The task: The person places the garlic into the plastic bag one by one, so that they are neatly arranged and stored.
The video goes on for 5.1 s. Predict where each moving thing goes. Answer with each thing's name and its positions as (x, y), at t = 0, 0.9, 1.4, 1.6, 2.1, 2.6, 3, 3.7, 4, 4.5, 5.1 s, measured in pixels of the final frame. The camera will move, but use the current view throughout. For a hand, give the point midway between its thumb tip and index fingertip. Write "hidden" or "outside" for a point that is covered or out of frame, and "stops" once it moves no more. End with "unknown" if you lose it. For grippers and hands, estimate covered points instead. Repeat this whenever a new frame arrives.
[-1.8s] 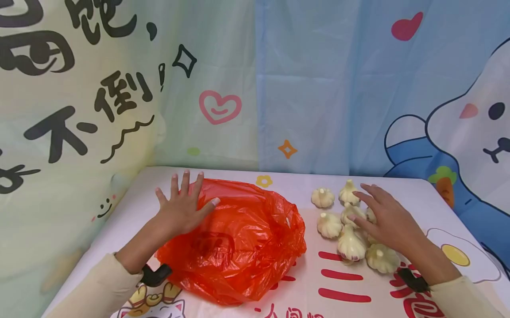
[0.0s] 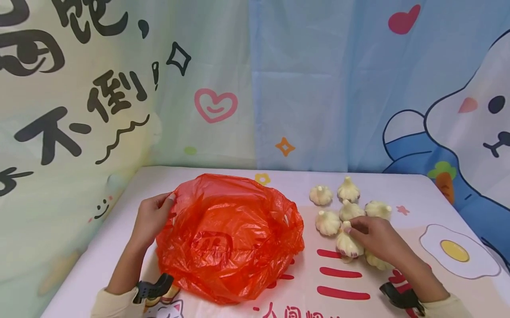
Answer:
garlic bulb: (349, 242) (342, 229) (334, 204) (324, 195) (283, 189) (253, 186) (237, 190) (228, 195) (219, 193) (222, 205) (225, 201)
right hand: (349, 227) (348, 212) (344, 189) (334, 180) (294, 174) (263, 172) (244, 177) (233, 183) (225, 181) (226, 193) (233, 189)

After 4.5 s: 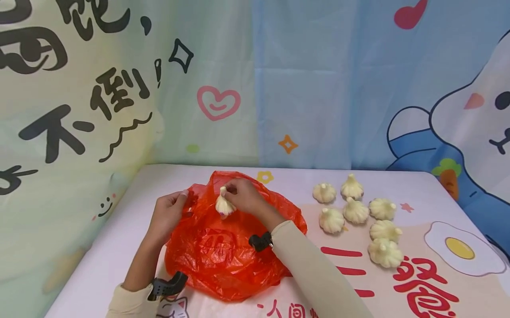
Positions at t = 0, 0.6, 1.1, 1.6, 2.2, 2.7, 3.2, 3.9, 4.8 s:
right hand: (229, 191) (236, 187) (238, 186) (236, 185) (232, 185) (240, 184) (271, 179) (315, 196) (328, 208)

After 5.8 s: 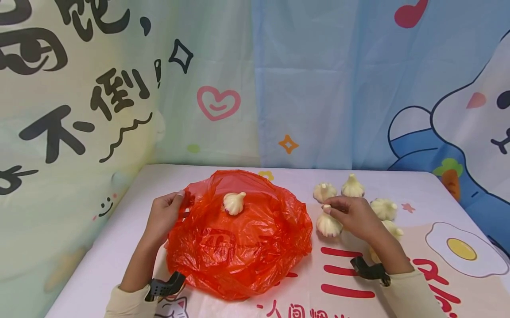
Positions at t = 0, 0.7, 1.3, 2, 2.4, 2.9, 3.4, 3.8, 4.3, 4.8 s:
garlic bulb: (329, 223) (329, 216) (324, 209) (315, 194) (304, 189) (285, 188) (265, 189) (248, 200) (239, 210) (248, 208)
right hand: (328, 206) (331, 198) (328, 193) (322, 178) (312, 173) (292, 171) (272, 172) (253, 183) (243, 194) (251, 193)

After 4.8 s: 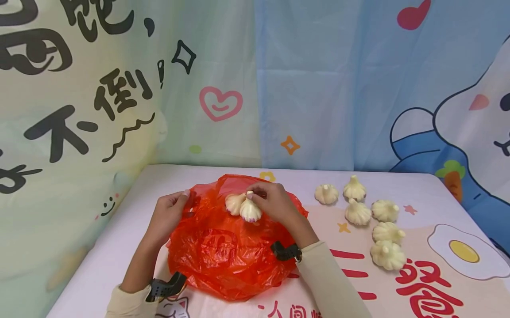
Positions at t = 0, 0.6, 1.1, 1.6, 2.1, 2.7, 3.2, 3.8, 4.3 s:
right hand: (253, 193) (256, 195) (261, 188) (259, 193) (262, 189) (259, 187) (262, 180) (291, 173) (309, 183)

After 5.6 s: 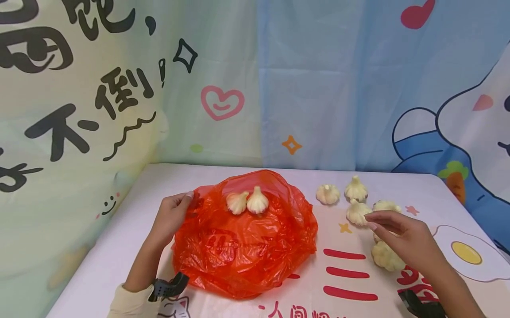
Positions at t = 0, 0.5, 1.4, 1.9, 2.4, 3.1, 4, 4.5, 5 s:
garlic bulb: (387, 257) (387, 257) (387, 257) (388, 256) (387, 256) (381, 258) (367, 241) (362, 225) (355, 212)
right hand: (370, 218) (387, 232) (378, 244) (379, 244) (379, 243) (375, 242) (365, 224) (363, 208) (356, 197)

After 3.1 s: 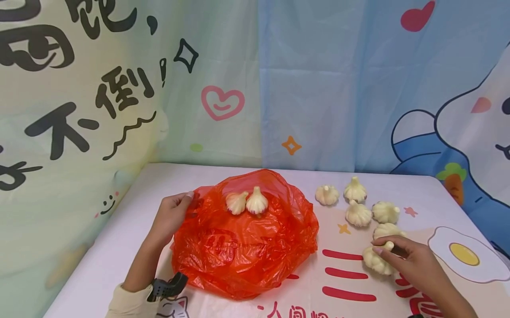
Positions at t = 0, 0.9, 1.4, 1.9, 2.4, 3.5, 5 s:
garlic bulb: (379, 259) (367, 242) (361, 225) (354, 212) (342, 204) (299, 205) (260, 203)
right hand: (374, 242) (364, 224) (362, 209) (355, 197) (344, 190) (301, 193) (261, 193)

